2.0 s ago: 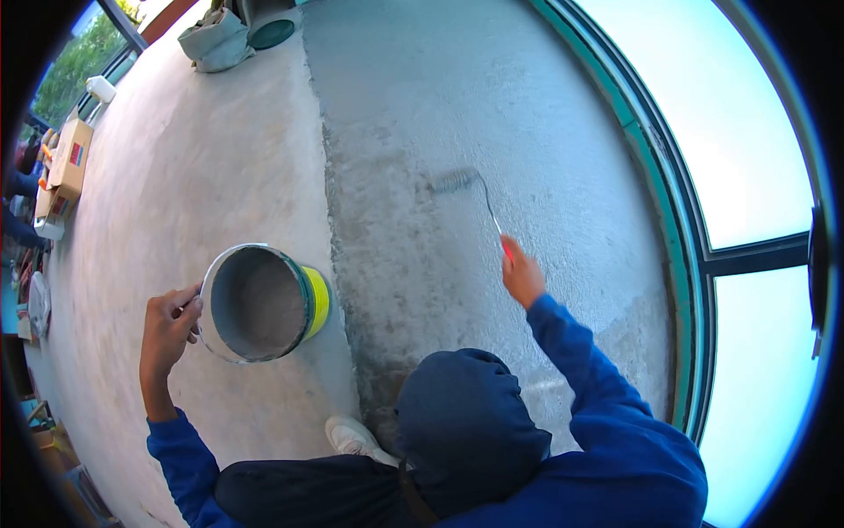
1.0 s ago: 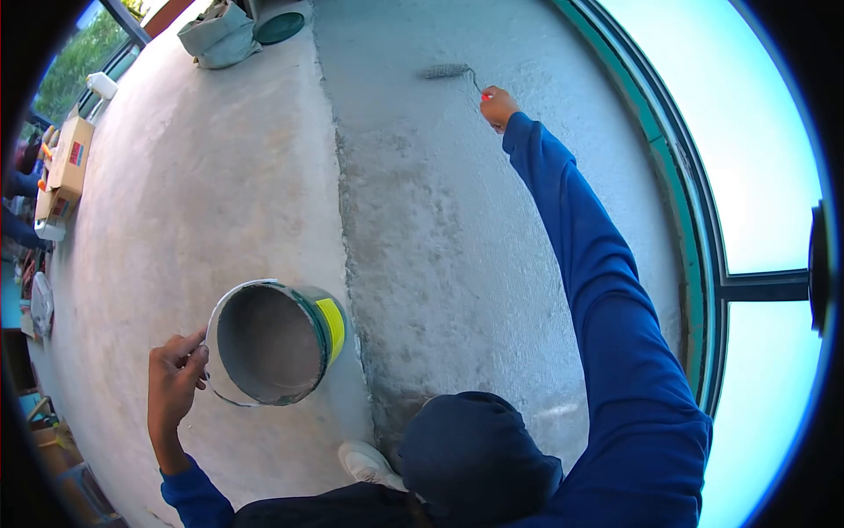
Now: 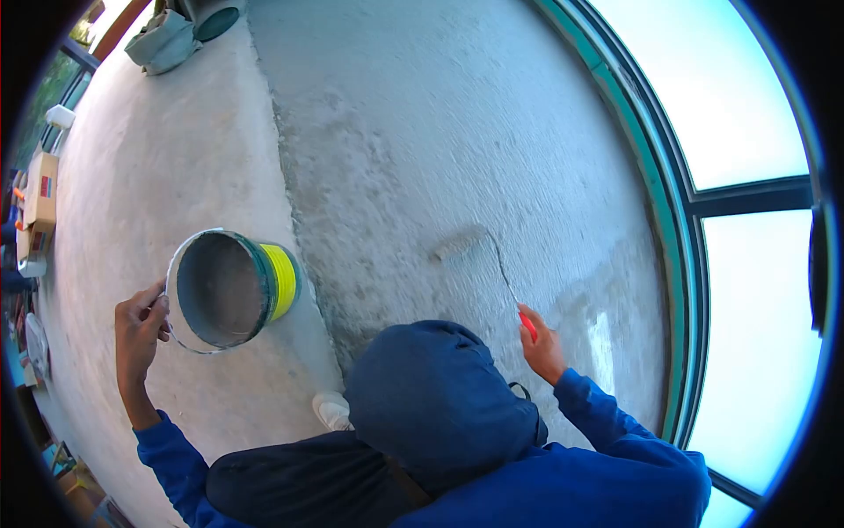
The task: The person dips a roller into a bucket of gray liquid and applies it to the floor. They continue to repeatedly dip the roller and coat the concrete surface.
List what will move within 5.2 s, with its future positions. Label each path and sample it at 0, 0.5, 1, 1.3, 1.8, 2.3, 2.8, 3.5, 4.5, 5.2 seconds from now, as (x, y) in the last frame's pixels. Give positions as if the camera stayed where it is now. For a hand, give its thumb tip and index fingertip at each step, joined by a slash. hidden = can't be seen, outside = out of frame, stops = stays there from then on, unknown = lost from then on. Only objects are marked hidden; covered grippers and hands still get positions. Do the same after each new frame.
paint roller with red handle: (498, 264) (391, 67) (379, 62) (446, 168) (524, 323) (471, 200) (540, 350) (505, 215) (497, 182) (545, 254)
right hand: (524, 324)/(523, 302) (412, 99)/(410, 86) (405, 92)/(401, 80) (476, 223)/(472, 203) (546, 381)/(546, 361) (500, 259)/(498, 239) (557, 405)/(558, 386) (527, 271)/(527, 251) (520, 235)/(518, 217) (562, 309)/(564, 293)

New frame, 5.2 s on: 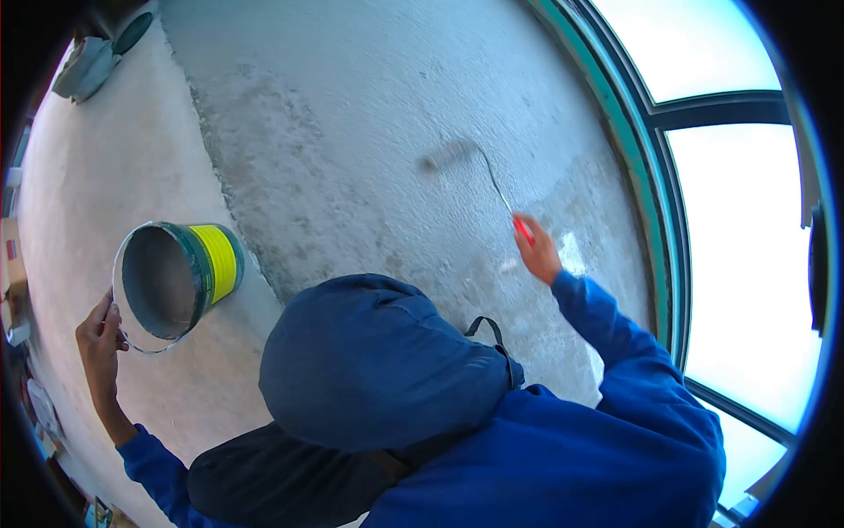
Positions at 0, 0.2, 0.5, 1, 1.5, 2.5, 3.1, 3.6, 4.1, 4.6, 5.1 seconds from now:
paint roller with red handle: (489, 177) (434, 85) (456, 111) (506, 196) (361, 7) (432, 154) (314, 31) (317, 45) (482, 252) (417, 105) outside
green bucket with yellow label: (178, 277) (175, 279) (173, 279) (175, 276) (161, 274) (156, 277) (146, 280) (151, 275) (171, 276) (180, 273) (163, 276)
left hand: (110, 306)/(110, 288) (111, 307)/(111, 289) (110, 308)/(110, 289) (109, 306)/(110, 288) (110, 311)/(110, 290) (108, 310)/(109, 288) (108, 312)/(110, 292) (108, 310)/(108, 289) (110, 308)/(111, 289) (111, 307)/(109, 285) (117, 279)/(124, 297)
right hand: (519, 233)/(518, 216) (468, 132)/(464, 117) (493, 161)/(490, 145) (539, 253)/(536, 235) (389, 31)/(387, 24) (474, 210)/(468, 189) (343, 63)/(340, 51) (353, 78)/(348, 66) (516, 316)/(513, 295) (448, 156)/(445, 137) (322, 42)/(323, 49)

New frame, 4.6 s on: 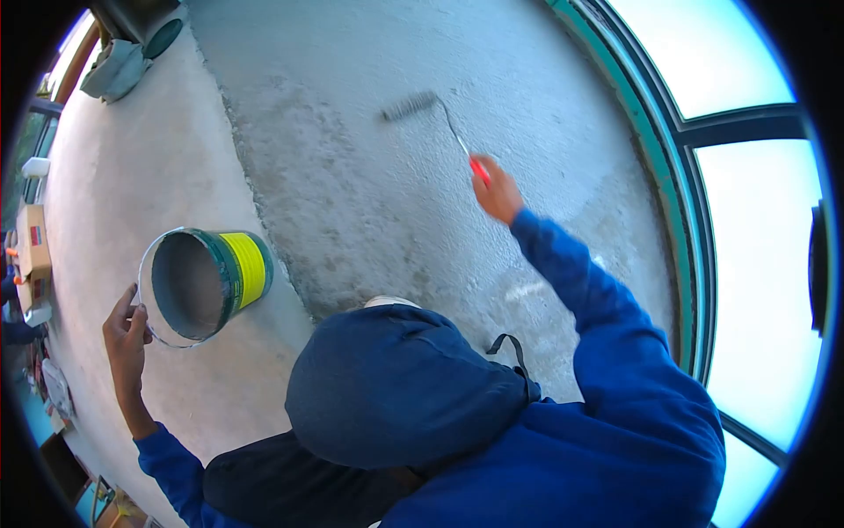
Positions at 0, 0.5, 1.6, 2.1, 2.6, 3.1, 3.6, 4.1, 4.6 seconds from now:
paint roller with red handle: (447, 123) (324, 12) (90, 254) (102, 346) (100, 353) (111, 350) (118, 324) (131, 328) (136, 334)
green bucket with yellow label: (208, 280) (193, 282) (128, 346) (140, 316) (140, 314) (148, 305) stops
left hand: (139, 305)/(138, 284) (146, 280)/(152, 298) (96, 309)/(96, 322) (102, 309)/(105, 314) (105, 312)/(108, 315) (116, 314)/(120, 309) (111, 338)/(112, 327) (116, 363)/(119, 362) (105, 345)/(107, 342)
right hand: (477, 175)/(474, 156) (351, 59)/(352, 66) (160, 286)/(156, 251) (109, 348)/(103, 334) (103, 362)/(95, 345) (150, 377)/(126, 368) (172, 361)/(159, 340) (171, 344)/(178, 343) (179, 359)/(182, 351)

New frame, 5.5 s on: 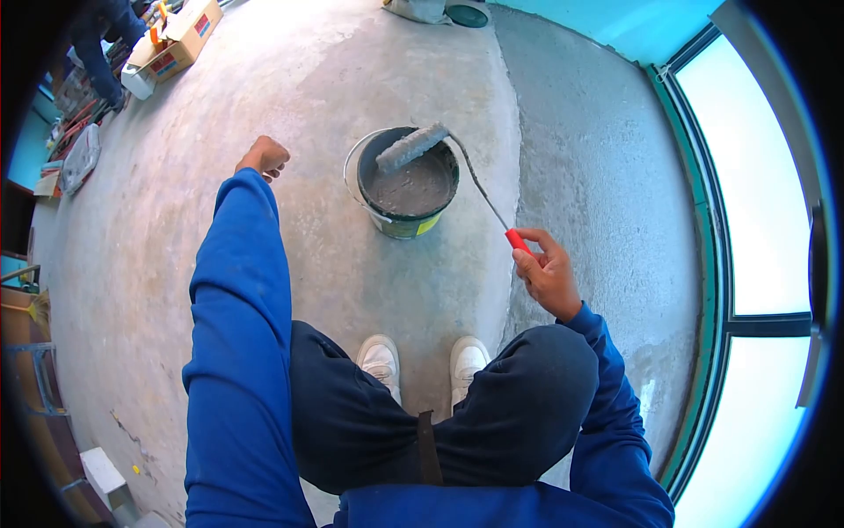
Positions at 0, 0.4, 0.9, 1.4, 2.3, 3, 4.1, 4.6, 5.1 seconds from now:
paint roller with red handle: (468, 169) (452, 206) (447, 206) (459, 187) (467, 192) (577, 269) (562, 243) (557, 314) (559, 298)
right hand: (518, 252)/(516, 237) (513, 260)/(489, 261) (507, 258)/(482, 261) (511, 257)/(497, 249) (521, 260)/(506, 253) (576, 326)/(570, 318) (554, 291)/(562, 273) (549, 372)/(559, 352) (546, 359)/(556, 340)

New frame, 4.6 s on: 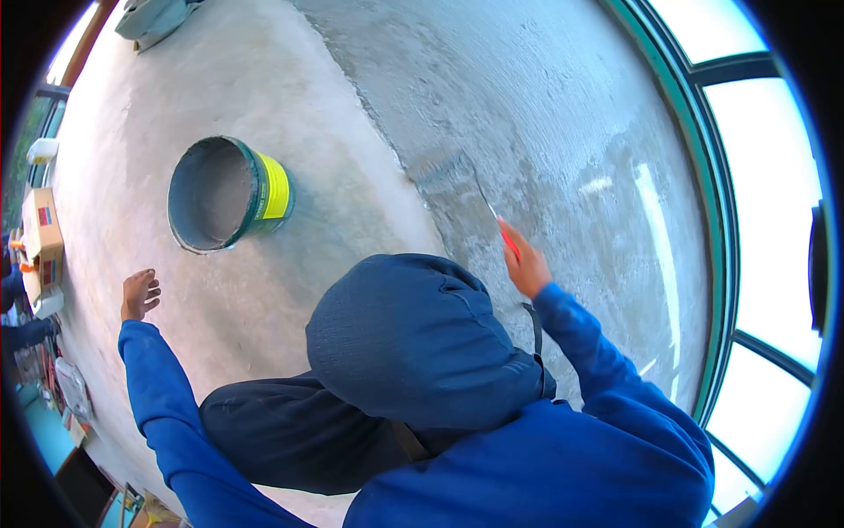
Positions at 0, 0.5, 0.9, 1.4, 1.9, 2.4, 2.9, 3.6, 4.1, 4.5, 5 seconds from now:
paint roller with red handle: (473, 180) (464, 162) (504, 237) (513, 245) (454, 125) (357, 11) (365, 17) (375, 28) outside (377, 35) (473, 162)
left hand: (150, 271)/(153, 271) (148, 276)/(151, 274) (150, 275)/(152, 273) (149, 278)/(152, 277) (152, 275)/(155, 274) (158, 270)/(161, 265) (157, 261)/(156, 257) (155, 256)/(157, 254) (157, 256)/(157, 254) (148, 253)/(147, 251) (136, 266)/(136, 263)
right hand: (507, 246)/(504, 219) (496, 234)/(493, 207) (528, 306)/(528, 281) (535, 313)/(537, 286) (481, 186)/(478, 160) (382, 42)/(379, 27) (396, 51)/(390, 35) (401, 67)/(397, 49) (344, 11)/outside (409, 77)/(400, 55) (511, 229)/(504, 199)

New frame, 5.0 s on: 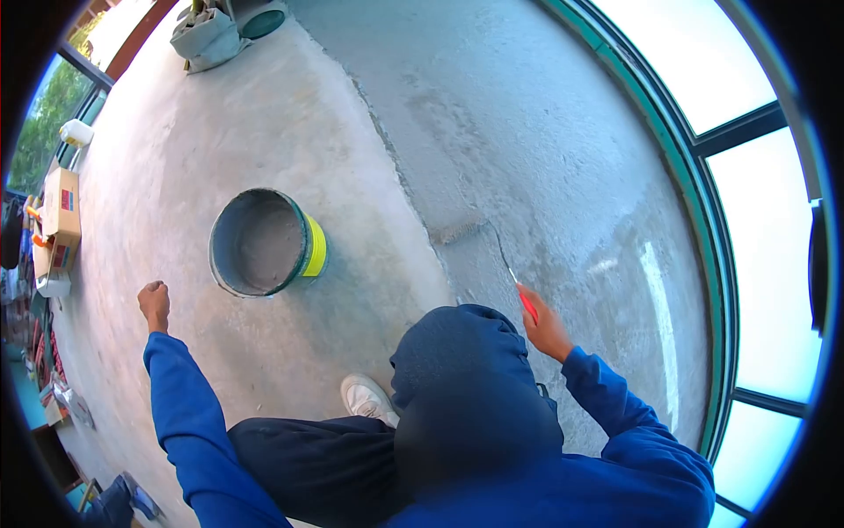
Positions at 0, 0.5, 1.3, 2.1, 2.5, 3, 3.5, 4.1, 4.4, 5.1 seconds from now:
paint roller with red handle: (497, 247) (422, 111) (392, 73) (473, 210) (431, 135) (442, 155) (402, 87) (392, 73) (388, 66) (382, 63)
left hand: (162, 287)/(162, 284) (173, 294)/(173, 291) (173, 298)/(171, 295) (154, 288)/(152, 283) (149, 309)/(148, 306) (156, 302)/(155, 299) (166, 318)/(166, 317) (170, 301)/(167, 298) stops
right hand: (526, 308)/(521, 282) (444, 149)/(438, 131) (419, 102)/(412, 90) (495, 269)/(493, 244) (450, 184)/(448, 163) (458, 206)/(458, 181) (420, 130)/(417, 109) (406, 109)/(404, 91) (408, 98)/(402, 81) (402, 95)/(398, 80)

